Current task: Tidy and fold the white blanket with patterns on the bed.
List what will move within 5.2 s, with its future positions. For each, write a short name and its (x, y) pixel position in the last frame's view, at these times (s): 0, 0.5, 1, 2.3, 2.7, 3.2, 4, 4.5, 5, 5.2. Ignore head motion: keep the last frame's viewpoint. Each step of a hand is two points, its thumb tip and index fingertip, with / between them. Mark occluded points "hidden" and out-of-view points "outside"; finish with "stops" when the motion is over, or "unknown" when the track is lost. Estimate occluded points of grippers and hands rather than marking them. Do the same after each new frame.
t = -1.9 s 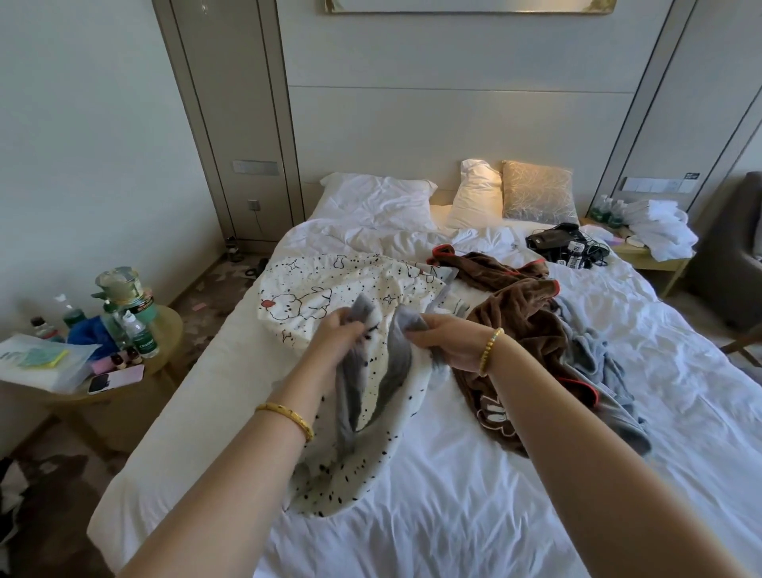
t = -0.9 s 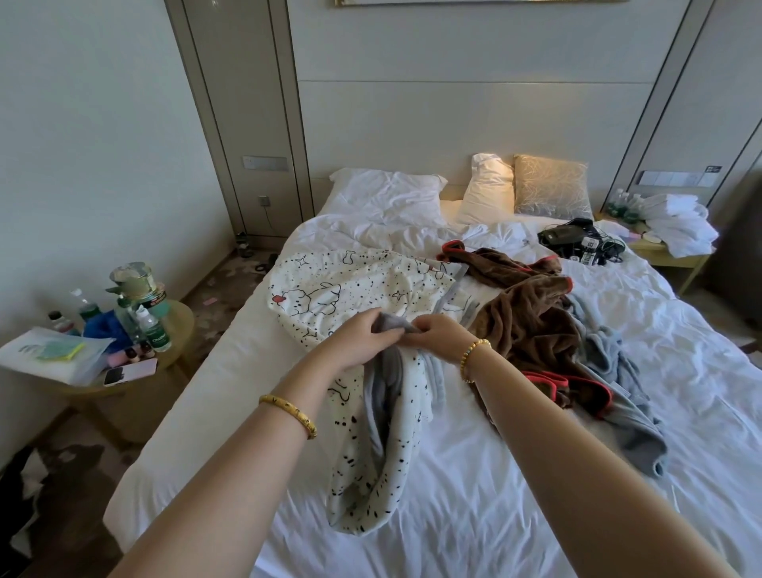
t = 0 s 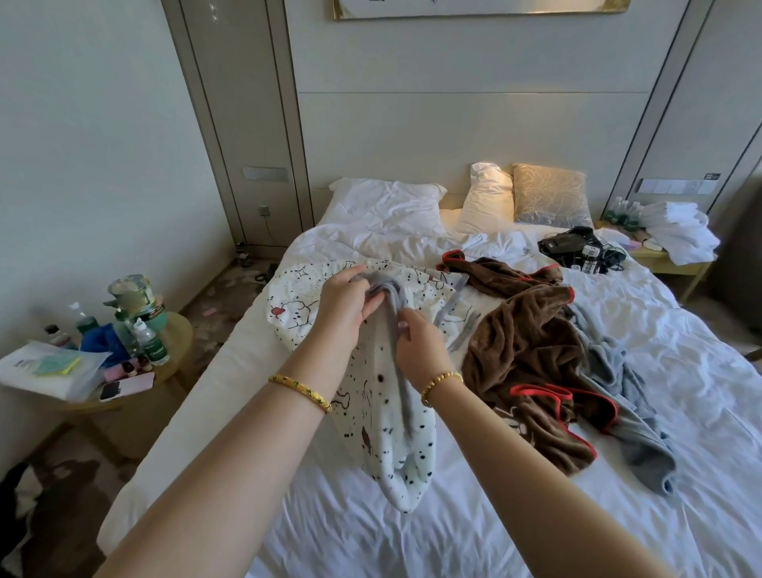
white patterned blanket with gray trim: (375, 352) (332, 334) (287, 310) (326, 325) (334, 329) (348, 343) (332, 414) (283, 463) (245, 506) (216, 514)
left hand: (363, 285)/(370, 267) (336, 265)/(342, 250) (293, 221)/(309, 208) (310, 258)/(320, 252) (326, 239)/(336, 227) (309, 259)/(316, 246) (218, 406)/(231, 390) (76, 528)/(98, 506) outside (109, 565)/(112, 539)
right hand: (411, 331)/(390, 321) (361, 309)/(341, 302) (315, 263)/(314, 269) (404, 398)/(413, 394) (413, 493)/(438, 465) (429, 501)/(473, 494) outside outside outside outside/(435, 541)

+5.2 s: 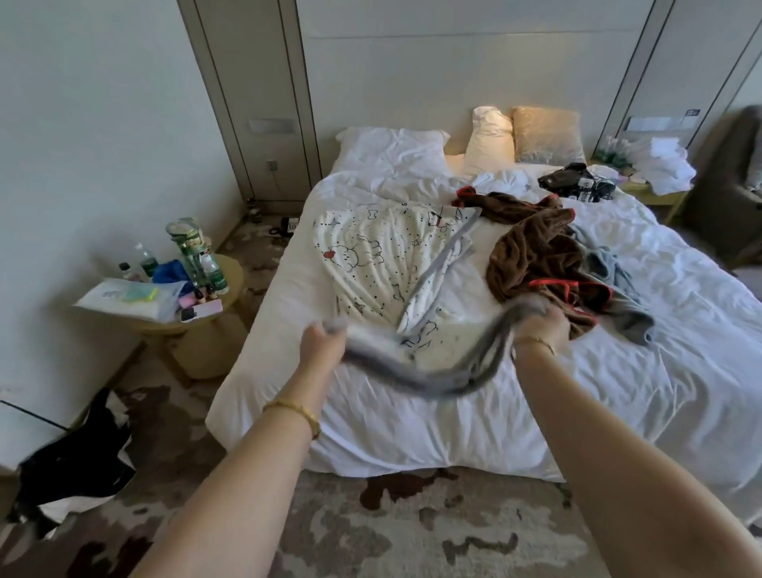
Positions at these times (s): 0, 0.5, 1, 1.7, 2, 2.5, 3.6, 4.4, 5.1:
white patterned blanket with gray trim: (393, 298) (367, 340) (372, 303) (371, 275) (364, 280) (364, 265) (426, 209) (426, 94) (420, 221)
left hand: (337, 325)/(324, 323) (285, 442)/(281, 445) (311, 339)/(313, 341) (339, 289)/(332, 296) (337, 292)/(319, 291) (365, 287)/(342, 295) (415, 198)/(403, 214) (386, 116)/(387, 130) (408, 232)/(388, 230)
right hand: (527, 312)/(525, 303) (476, 411)/(470, 412) (468, 332)/(460, 321) (427, 290)/(421, 290) (404, 294)/(404, 295) (374, 292)/(373, 291) (440, 199)/(445, 210) (454, 86)/(454, 85) (457, 211)/(451, 213)

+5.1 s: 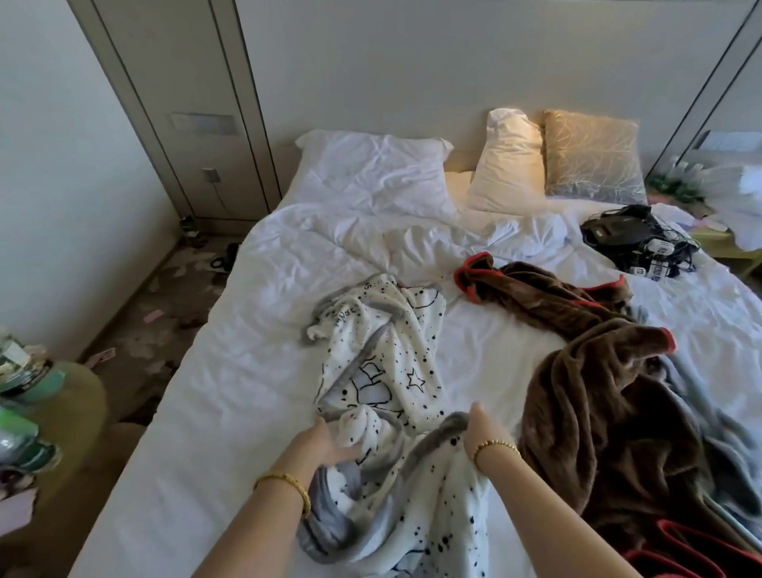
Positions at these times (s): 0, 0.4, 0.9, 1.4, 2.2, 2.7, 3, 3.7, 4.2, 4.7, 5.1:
white patterned blanket with gray trim: (393, 417) (404, 477) outside outside outside outside outside outside outside outside outside
left hand: (364, 452)/(327, 417) (300, 527)/(291, 515) outside outside unknown
right hand: (472, 412)/(458, 401) (464, 497)/(452, 504) outside outside outside outside unknown

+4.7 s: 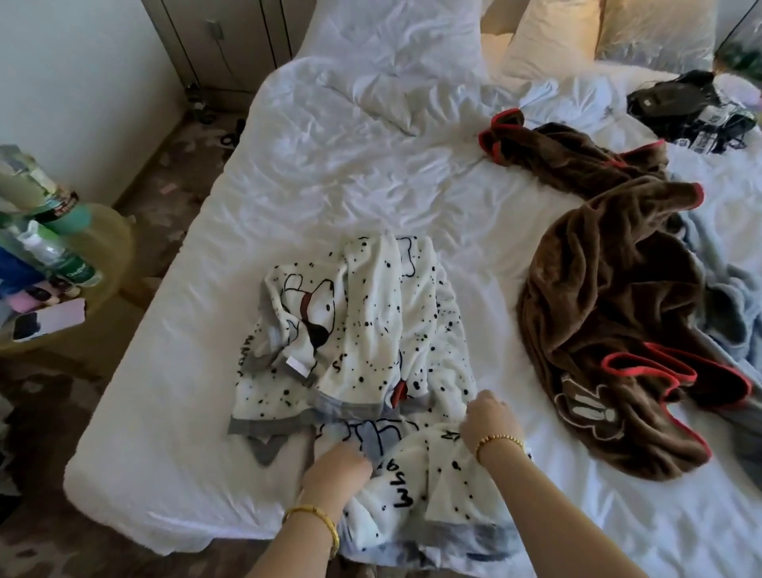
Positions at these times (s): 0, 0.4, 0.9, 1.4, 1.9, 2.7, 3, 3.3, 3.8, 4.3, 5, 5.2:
white patterned blanket with gray trim: (369, 387) (366, 377) (379, 368) (395, 65) outside (468, 21) (448, 162) (424, 274) (417, 235) outside (419, 262) (419, 305)
left hand: (353, 464)/(358, 476) (337, 431)/(317, 447) (379, 416)/(363, 424) outside outside outside (374, 254)/(363, 265) (372, 300)/(358, 302) (380, 231)/(366, 234) outside (351, 295)/(319, 322) (359, 375)/(325, 382)
right hand: (477, 415)/(473, 414) (441, 391)/(461, 374) (435, 390)/(441, 393) outside outside outside (474, 268)/(479, 266) unknown

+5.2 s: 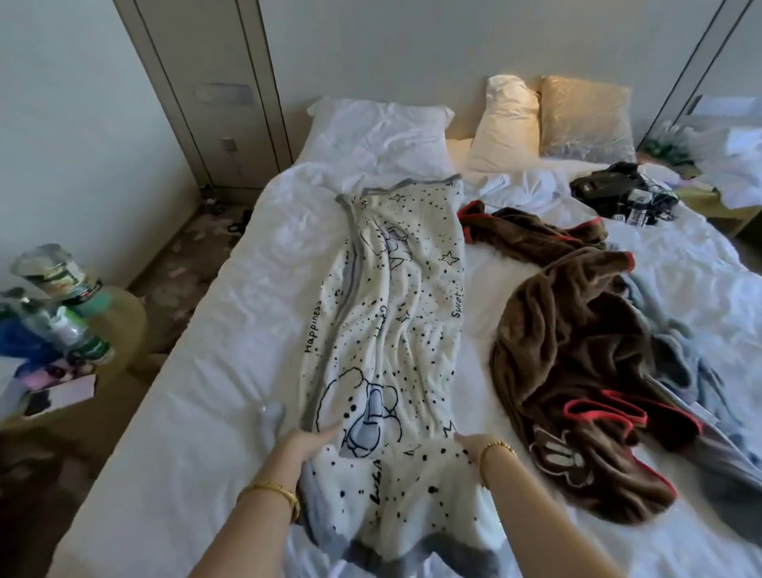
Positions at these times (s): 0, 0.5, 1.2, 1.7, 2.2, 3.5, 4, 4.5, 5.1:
white patterned blanket with gray trim: (393, 364) (410, 425) outside outside (398, 439) (399, 295) (403, 298) (391, 331) (386, 330)
left hand: (342, 428)/(313, 438) (333, 537)/(283, 496) outside outside (321, 496)/(331, 504) (329, 299)/(324, 305) (360, 284)/(348, 293) (350, 357)/(341, 364) (358, 309)/(351, 310)
right hand: (455, 437)/(468, 456) (499, 472)/(531, 471) outside outside (457, 502)/(449, 487) (382, 306)/(379, 299) (445, 301)/(464, 311) (428, 361)/(431, 372) (418, 328)/(426, 322)

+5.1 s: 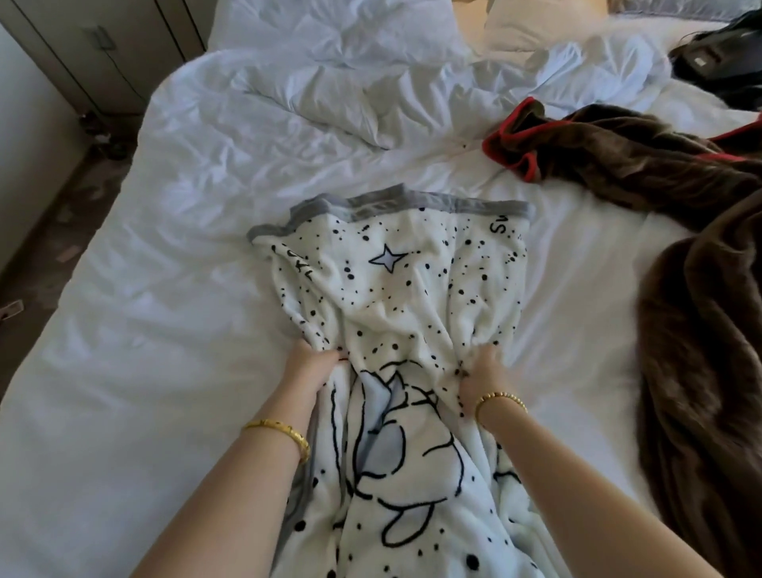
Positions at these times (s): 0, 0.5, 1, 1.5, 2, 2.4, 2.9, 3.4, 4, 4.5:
white patterned blanket with gray trim: (405, 387) (397, 363) (424, 350) (453, 347) (451, 351) (439, 350) (435, 356) (420, 345) (421, 318) (424, 319)
left hand: (342, 350)/(328, 346) (293, 279)/(293, 272) (398, 294)/(407, 287) (459, 356)/(464, 325) (606, 384)/(607, 372) (493, 353)/(476, 314) (557, 373)/(552, 359) (376, 270)/(333, 273) (324, 239)/(291, 227) (372, 216)/(367, 207)
right hand: (470, 377)/(481, 358) (447, 314)/(460, 279) (558, 316)/(556, 315) (496, 311)/(522, 281) (684, 331)/(682, 329) (659, 328)/(675, 317) (643, 311)/(647, 312) (490, 271)/(497, 255) (531, 246)/(544, 217) (489, 263)/(491, 268)

